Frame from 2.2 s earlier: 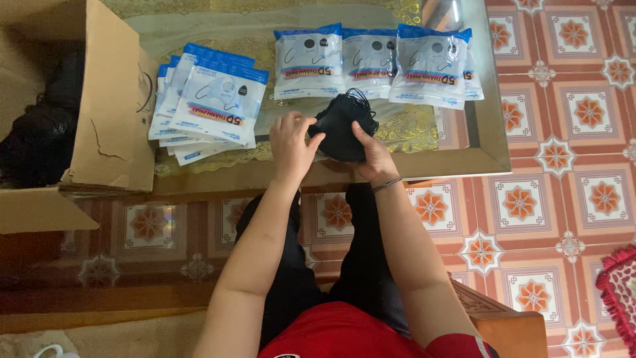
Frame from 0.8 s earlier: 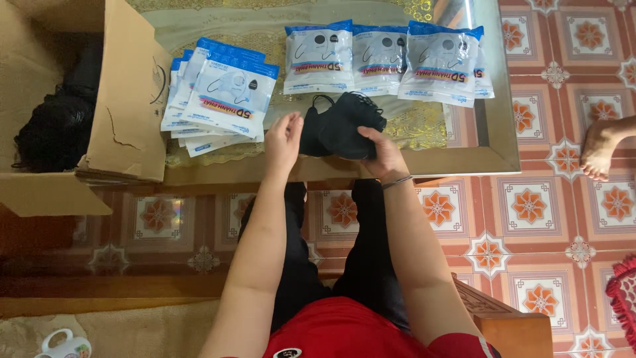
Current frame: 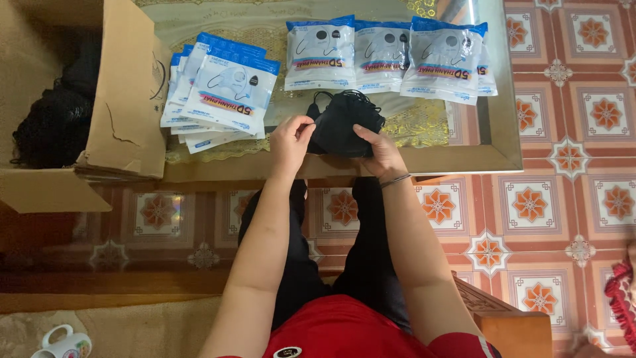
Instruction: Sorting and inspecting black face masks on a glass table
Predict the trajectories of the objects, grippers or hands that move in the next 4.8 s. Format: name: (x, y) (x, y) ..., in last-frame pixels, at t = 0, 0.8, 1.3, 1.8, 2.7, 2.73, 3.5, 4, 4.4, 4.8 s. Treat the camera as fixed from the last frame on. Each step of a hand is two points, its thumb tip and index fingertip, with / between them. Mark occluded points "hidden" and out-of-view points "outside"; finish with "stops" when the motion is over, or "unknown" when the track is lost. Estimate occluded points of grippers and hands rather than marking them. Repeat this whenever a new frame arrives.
stack of black face masks: (353, 123) (376, 114) (370, 115) (360, 120) (368, 119) (370, 119) (370, 116) (351, 124) (351, 124) (380, 113)
black face mask: (340, 124) (321, 108) (315, 129) (317, 132) hidden hidden hidden hidden hidden hidden
black face mask: hidden hidden hidden hidden (338, 125) (336, 126) (320, 131) (312, 134) hidden hidden
black face mask: hidden hidden hidden hidden hidden hidden hidden hidden (338, 128) (319, 111)
left hand: (315, 126)/(311, 123) (288, 114)/(286, 107) (299, 135)/(292, 123) (315, 153)/(301, 121) (308, 132)/(307, 123) (306, 131)/(305, 122) (292, 137)/(293, 130) (301, 119)/(299, 118) (314, 128)/(309, 121) (293, 115)/(289, 110)
right hand: (351, 124)/(350, 114) (374, 114)/(377, 111) (375, 115)/(377, 116) (366, 124)/(367, 114) (360, 124)/(366, 115) (363, 122)/(370, 114) (377, 120)/(380, 117) (350, 129)/(353, 118) (346, 131)/(351, 117) (377, 113)/(382, 108)

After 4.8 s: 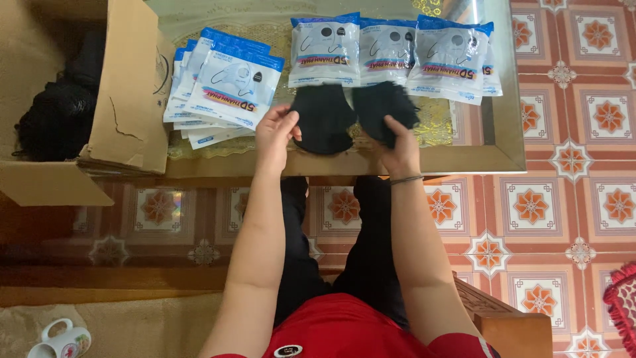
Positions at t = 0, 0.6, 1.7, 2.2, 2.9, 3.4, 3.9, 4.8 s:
stack of black face masks: (384, 112) (368, 116) (373, 122) (381, 114) (351, 125) (355, 125) (380, 114) (350, 125)
black face mask: (323, 109) (321, 129) hidden hidden hidden hidden hidden hidden
black face mask: hidden hidden (329, 119) (321, 127) (317, 132) hidden hidden hidden
black face mask: hidden hidden hidden hidden hidden (339, 127) (312, 99) (317, 127)
left hand: (297, 113)/(293, 108) (299, 125)/(297, 119) (301, 120)/(300, 116) (296, 131)/(298, 122) (314, 121)/(308, 109) (315, 128)/(314, 122) (286, 111)/(280, 108) (313, 120)/(307, 112)
right hand: (382, 113)/(386, 108) (383, 117)/(384, 112) (363, 119)/(366, 117) (399, 109)/(394, 114) (359, 122)/(355, 117) (360, 122)/(360, 120) (384, 113)/(386, 111) (360, 124)/(357, 116)

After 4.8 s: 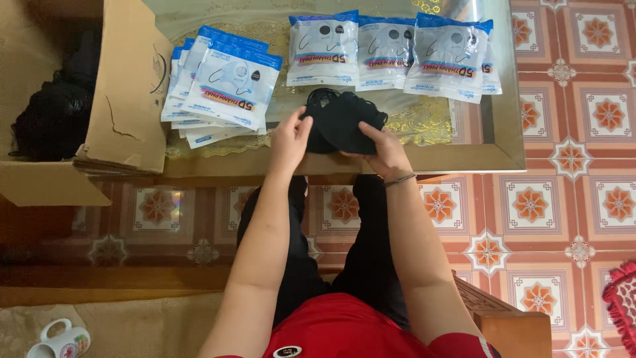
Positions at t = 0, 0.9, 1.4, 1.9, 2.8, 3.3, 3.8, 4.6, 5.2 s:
stack of black face masks: (350, 123) (366, 121) (379, 110) (359, 118) (375, 119) (372, 116) (351, 124) (358, 125) (378, 110)
black face mask: hidden (334, 120) (318, 119) (315, 126) hidden hidden hidden hidden hidden
black face mask: hidden hidden hidden hidden (331, 119) (319, 123) (317, 127) hidden hidden
black face mask: hidden hidden hidden hidden hidden hidden hidden (337, 120) (319, 117)
left hand: (313, 119)/(306, 110) (307, 122)/(305, 119) (298, 128)/(292, 116) (298, 125)/(292, 115) (306, 118)/(304, 113) (296, 131)/(295, 122) (311, 118)/(307, 107) (309, 122)/(308, 118) (294, 127)/(293, 118)
right hand: (360, 122)/(357, 114) (366, 120)/(365, 114) (385, 112)/(387, 108) (372, 117)/(368, 113) (377, 112)/(372, 114) (390, 106)/(379, 109) (366, 113)/(355, 118) (364, 116)/(355, 119) (395, 109)/(387, 111)

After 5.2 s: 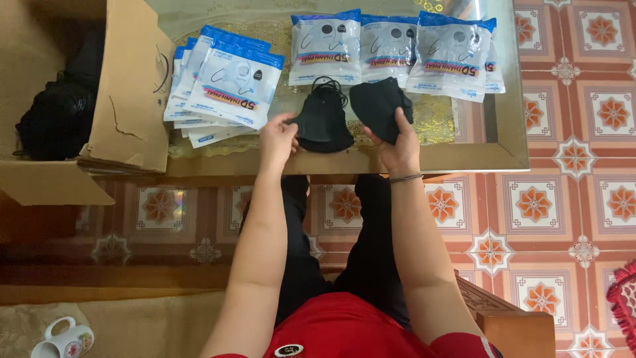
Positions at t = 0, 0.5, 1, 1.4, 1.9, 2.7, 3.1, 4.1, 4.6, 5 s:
stack of black face masks: (381, 108) (360, 115) (345, 123) (349, 122) (362, 122) (364, 114) (353, 120) (377, 110) (358, 118) (346, 125)
black face mask: hidden hidden hidden hidden (341, 122) (321, 122) (314, 125) hidden hidden hidden
left hand: (296, 126)/(295, 117) (298, 132)/(296, 122) (306, 116)/(304, 113) (318, 124)/(312, 109) (312, 125)/(310, 118) (294, 129)/(296, 123) (298, 121)/(294, 116) (296, 127)/(296, 121) (297, 128)/(295, 120) (316, 120)/(312, 112)
right hand: (397, 107)/(390, 110) (384, 106)/(373, 108) (366, 114)/(358, 119) (362, 117)/(357, 119) (371, 116)/(368, 118) (383, 108)/(376, 110) (369, 116)/(363, 114) (391, 111)/(388, 111) (373, 114)/(368, 112) (360, 119)/(354, 121)

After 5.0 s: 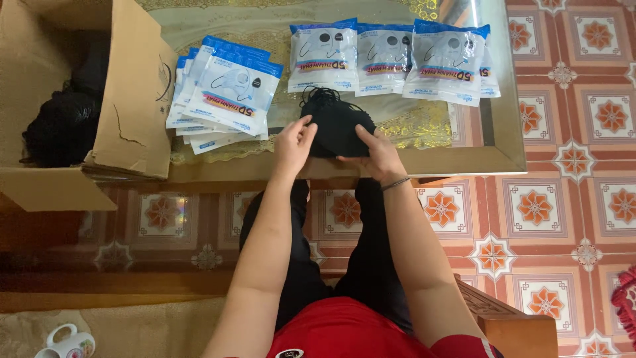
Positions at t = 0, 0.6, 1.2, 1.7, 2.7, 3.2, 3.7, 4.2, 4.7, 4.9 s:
stack of black face masks: (344, 130) (350, 129) (378, 116) (359, 121) (344, 133) (344, 134) (371, 118) (369, 117) (359, 122) (354, 124)
black face mask: hidden (339, 130) (319, 123) (316, 128) hidden hidden hidden hidden hidden hidden
black face mask: hidden hidden hidden hidden (335, 131) (337, 133) (317, 105) (318, 122) (319, 126) (324, 119)
left hand: (315, 126)/(310, 118) (316, 134)/(315, 128) (296, 129)/(294, 123) (293, 133)/(293, 126) (313, 126)/(306, 118) (312, 130)/(312, 126) (292, 116)/(290, 112) (295, 131)/(293, 121) (295, 133)/(294, 124) (303, 135)/(293, 114)
right hand: (357, 124)/(352, 126) (361, 120)/(358, 124) (393, 113)/(386, 115) (381, 113)/(372, 118) (351, 129)/(346, 130) (354, 127)/(348, 126) (386, 116)/(382, 115) (384, 114)/(377, 113) (375, 118)/(370, 118) (369, 120)/(364, 120)

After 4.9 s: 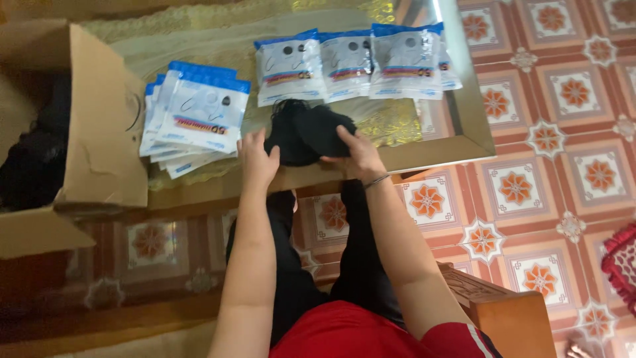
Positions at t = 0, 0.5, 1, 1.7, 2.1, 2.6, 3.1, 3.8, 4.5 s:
stack of black face masks: (325, 131) (318, 143) (316, 145) (315, 143) (317, 142) (318, 134) (315, 140) (317, 140) (336, 124)
black face mask: hidden hidden hidden hidden hidden hidden hidden (310, 141) (293, 138)
left hand: (278, 148)/(265, 129) (299, 168)/(273, 120) (297, 165)/(273, 118) (300, 165)/(270, 119) (300, 167)/(271, 120) (299, 158)/(270, 114) (289, 140)/(281, 124) (285, 142)/(285, 139) (268, 145)/(265, 137)
right hand: (339, 126)/(334, 127) (327, 133)/(325, 134) (325, 136)/(322, 140) (324, 136)/(318, 136) (325, 135)/(321, 137) (332, 127)/(325, 130) (327, 129)/(318, 134) (331, 129)/(325, 131) (354, 115)/(343, 118)

